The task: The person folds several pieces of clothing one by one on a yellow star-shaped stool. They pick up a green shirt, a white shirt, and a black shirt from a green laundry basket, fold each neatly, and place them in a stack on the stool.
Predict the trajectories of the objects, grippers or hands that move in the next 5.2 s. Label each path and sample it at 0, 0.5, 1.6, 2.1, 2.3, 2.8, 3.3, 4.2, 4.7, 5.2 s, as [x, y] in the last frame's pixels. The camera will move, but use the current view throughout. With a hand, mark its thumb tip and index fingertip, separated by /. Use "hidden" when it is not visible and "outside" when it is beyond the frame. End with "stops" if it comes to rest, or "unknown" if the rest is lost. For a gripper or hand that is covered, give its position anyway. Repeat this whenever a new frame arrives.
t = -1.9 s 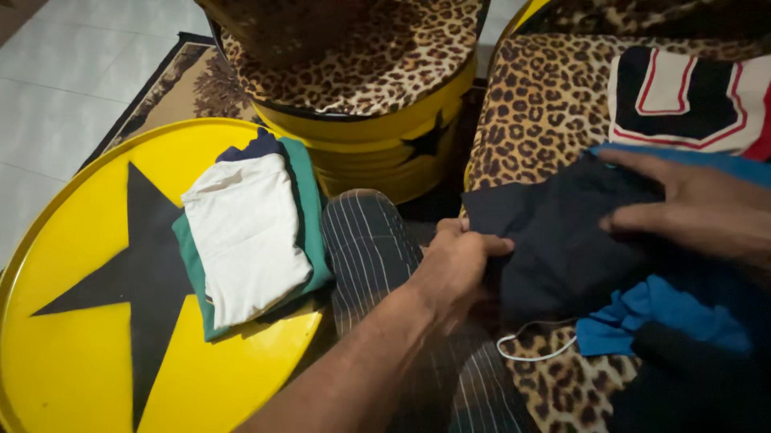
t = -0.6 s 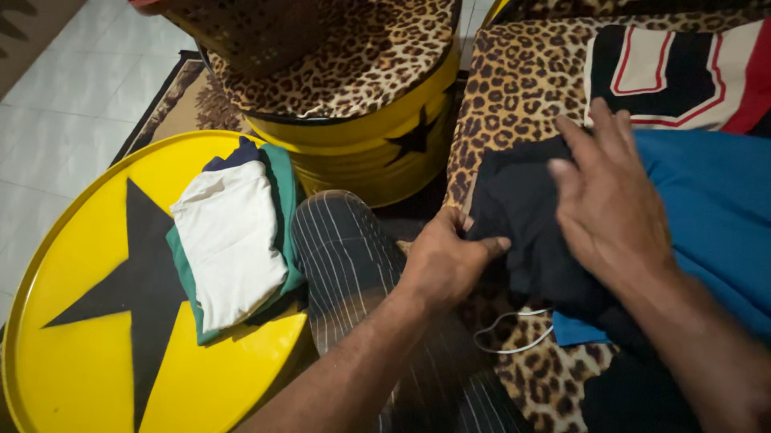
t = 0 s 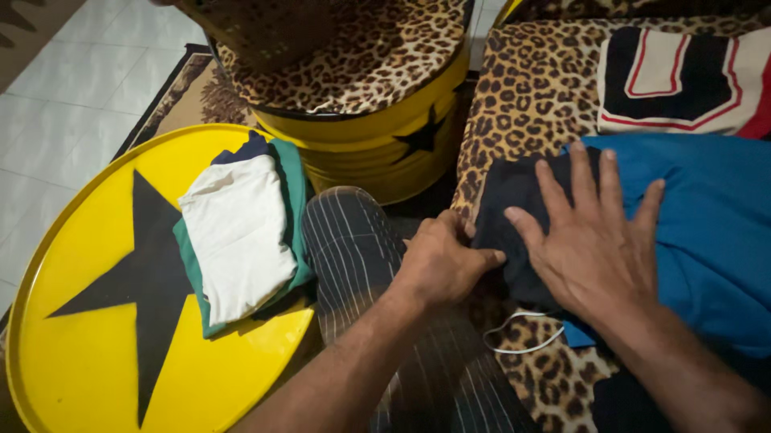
black garment: [538, 226] [504, 252] hidden hidden hidden hidden hidden hidden hidden hidden
left hand: [499, 258]/[465, 237] [401, 219]/[396, 202] [56, 351]/[51, 335] outside outside outside outside outside outside outside/[23, 418]
right hand: [512, 211]/[546, 158] [455, 217]/[484, 162] [116, 321]/[140, 246] [88, 355]/[110, 284] [87, 365]/[110, 298] outside outside outside outside outside

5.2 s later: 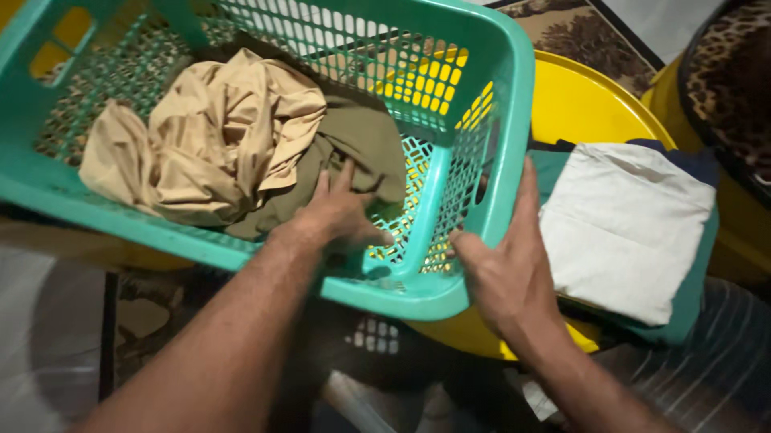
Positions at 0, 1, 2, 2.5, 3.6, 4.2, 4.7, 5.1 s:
green plastic laundry basket: [265, 144] [274, 148] [263, 161] [256, 176] stops
beige garment: [211, 138] [298, 169] [318, 174] [380, 153] [496, 140] [587, 161] [574, 180] [590, 157]
olive green garment: [343, 156] [429, 219] [409, 222] [424, 262] [431, 256] [431, 256] [384, 230] [373, 218]
left hand: [390, 243]/[370, 191] [444, 195]/[437, 197] [340, 190]/[317, 193] [395, 161]/[397, 140] [410, 113]/[429, 84] [482, 203]/[425, 107] [469, 197]/[483, 161] [571, 179]/[568, 123]
right hand: [461, 236]/[520, 151] [470, 255]/[439, 215] [468, 284]/[440, 238] [432, 250]/[486, 126] [594, 204]/[590, 95] [690, 166]/[642, 119] [639, 192]/[612, 154] [568, 219]/[585, 160]

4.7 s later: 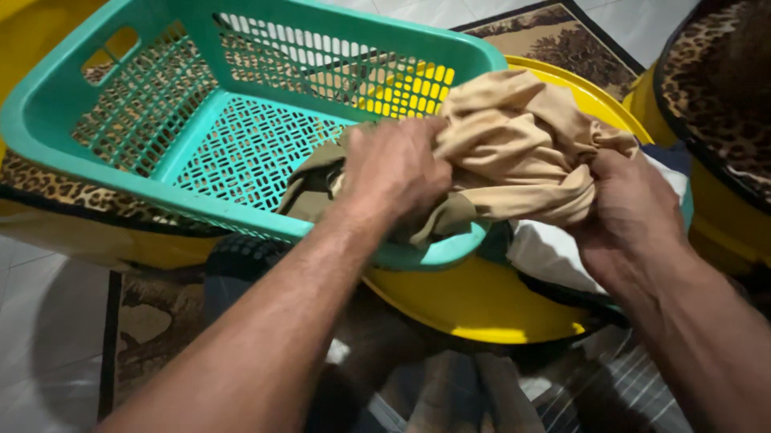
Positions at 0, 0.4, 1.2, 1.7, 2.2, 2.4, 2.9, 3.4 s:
green plastic laundry basket: [259, 130] [259, 130] [259, 130] [259, 130] [259, 130] [270, 132] [257, 129] [202, 102]
beige garment: [524, 147] [529, 122] [571, 181] [520, 182] [572, 167] [570, 171] [542, 171] [536, 189]
olive green garment: [367, 186] [358, 174] [367, 178] [367, 179] [371, 166] stops
left hand: [440, 164]/[453, 136] [509, 134]/[510, 95] [436, 200]/[421, 172] [459, 165]/[460, 152] [520, 230]/[482, 107] [475, 268]/[471, 153] [447, 230]/[472, 143] [370, 168]/[410, 132]
right hand: [576, 154]/[558, 127] [514, 172]/[532, 129] [649, 190]/[638, 177] [536, 191]/[553, 160] [619, 172]/[606, 172] [617, 180]/[606, 178] [573, 186]/[584, 169] [573, 188]/[577, 175]

